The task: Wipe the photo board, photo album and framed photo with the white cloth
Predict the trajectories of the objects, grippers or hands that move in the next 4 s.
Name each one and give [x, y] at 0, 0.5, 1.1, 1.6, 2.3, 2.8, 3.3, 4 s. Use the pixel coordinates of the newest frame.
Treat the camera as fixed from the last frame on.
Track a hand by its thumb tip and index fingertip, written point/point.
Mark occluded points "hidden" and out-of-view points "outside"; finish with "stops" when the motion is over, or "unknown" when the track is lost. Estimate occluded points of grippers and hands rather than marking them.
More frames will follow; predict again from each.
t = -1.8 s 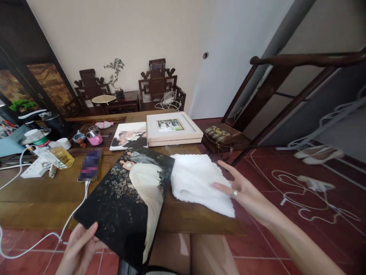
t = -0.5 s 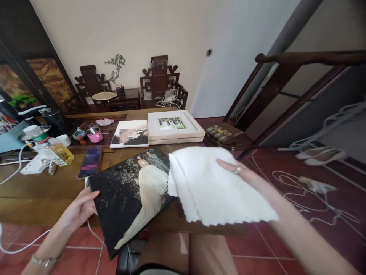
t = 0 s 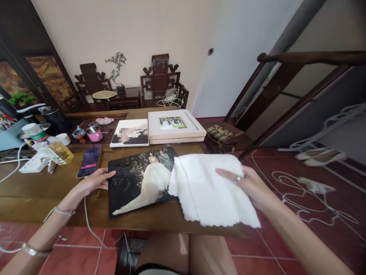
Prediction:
black wedding photo board: [144, 182] [147, 170] stops
white cloth: [212, 189] [193, 177] [186, 182] [183, 181] [170, 187] [150, 167] [144, 150] [146, 188]
left hand: [118, 172]/[116, 175] [167, 188]/[165, 177] [163, 196]/[159, 185] [151, 166]/[148, 173] [148, 149]/[142, 153] [97, 108]/[95, 109] unknown
right hand: [216, 170]/[218, 172] [211, 162]/[202, 160] [198, 179]/[201, 168] unknown

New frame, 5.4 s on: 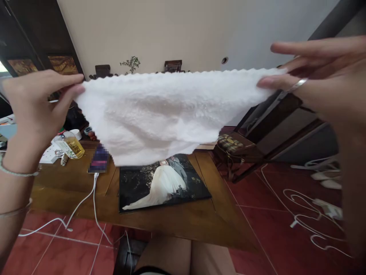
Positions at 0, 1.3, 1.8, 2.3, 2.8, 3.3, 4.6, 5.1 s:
white cloth: [166, 113] [162, 197] [162, 192] [159, 184] [162, 152] [161, 188] [159, 185] [159, 185]
left hand: [87, 96]/[82, 79] [96, 213]/[107, 208] [104, 194]/[108, 189] unknown
right hand: [257, 81]/[263, 60] [245, 235]/[229, 227] [214, 183]/[213, 183] [190, 167]/[191, 166] [209, 150]/[204, 148] [215, 208]/[208, 202] [158, 168]/[160, 150] [176, 176]/[174, 155]

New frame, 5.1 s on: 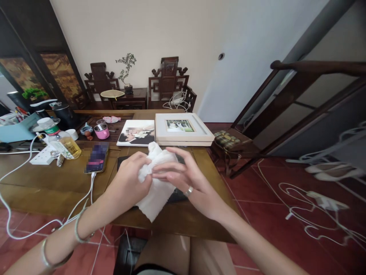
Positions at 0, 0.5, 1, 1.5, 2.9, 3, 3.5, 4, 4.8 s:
white cloth: [156, 183] [177, 192] [176, 177] [177, 171] [181, 178] [185, 177] [186, 192] [187, 196] [199, 177]
left hand: [149, 173]/[155, 168] [161, 213]/[179, 211] [162, 220]/[169, 215] [175, 192]/[185, 185] [167, 200]/[173, 200] [166, 200]/[174, 193] [174, 183]/[158, 160] [166, 176]/[151, 157] [135, 175]/[132, 163]
right hand: [172, 174]/[170, 153] [202, 173]/[178, 176] [197, 170]/[193, 163] [204, 163]/[194, 157] [196, 170]/[194, 167] [196, 174]/[198, 169] [196, 197]/[197, 181] [195, 192]/[194, 170] [206, 202]/[189, 193]

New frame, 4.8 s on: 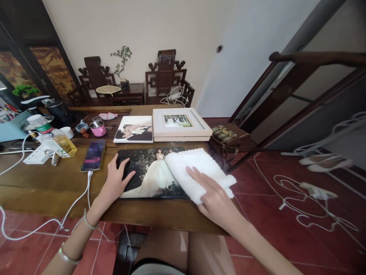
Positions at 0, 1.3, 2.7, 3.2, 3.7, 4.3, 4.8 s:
white cloth: [197, 172] [191, 166] [190, 152] [196, 179] [189, 168] [188, 150] [196, 188]
left hand: [133, 172]/[129, 160] [133, 169]/[133, 156] [134, 169]/[135, 158] [131, 167]/[134, 156] stops
right hand: [204, 197]/[187, 188] [190, 188]/[184, 193] [188, 168]/[184, 172] [199, 205]/[196, 213] [187, 189]/[181, 194] [183, 163]/[179, 165] [200, 219]/[196, 227]

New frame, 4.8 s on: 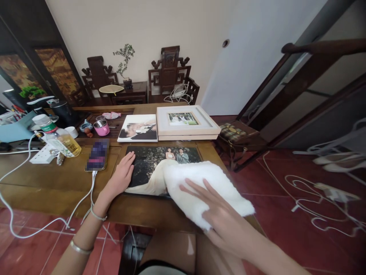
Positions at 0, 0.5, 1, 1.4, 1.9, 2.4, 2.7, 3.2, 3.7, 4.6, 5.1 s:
white cloth: [205, 189] [193, 158] [187, 167] [183, 166] [203, 163] [172, 185] [187, 169] [171, 179] [193, 158] [166, 153] [180, 153]
right hand: [210, 222]/[205, 231] [189, 177]/[183, 180] [187, 188]/[180, 192] [178, 188]/[170, 188] [196, 180]/[190, 184] [166, 212]/[159, 213] [184, 191]/[177, 194] [159, 203]/[154, 202] [182, 173]/[175, 173] [152, 160]/[151, 161] [174, 163]/[170, 164]

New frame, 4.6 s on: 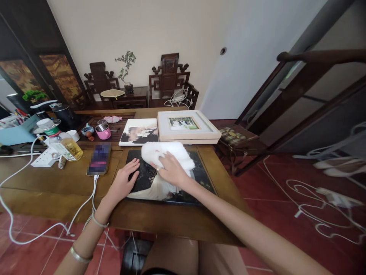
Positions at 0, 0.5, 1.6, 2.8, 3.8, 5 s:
white cloth: [168, 157] [182, 157] [198, 155] [201, 165] [202, 174] [204, 177]
right hand: [154, 164]/[153, 165] [176, 167]/[172, 168] [193, 169]/[189, 172] [200, 183]/[195, 188] [201, 198]/[197, 204] [203, 200]/[199, 207]

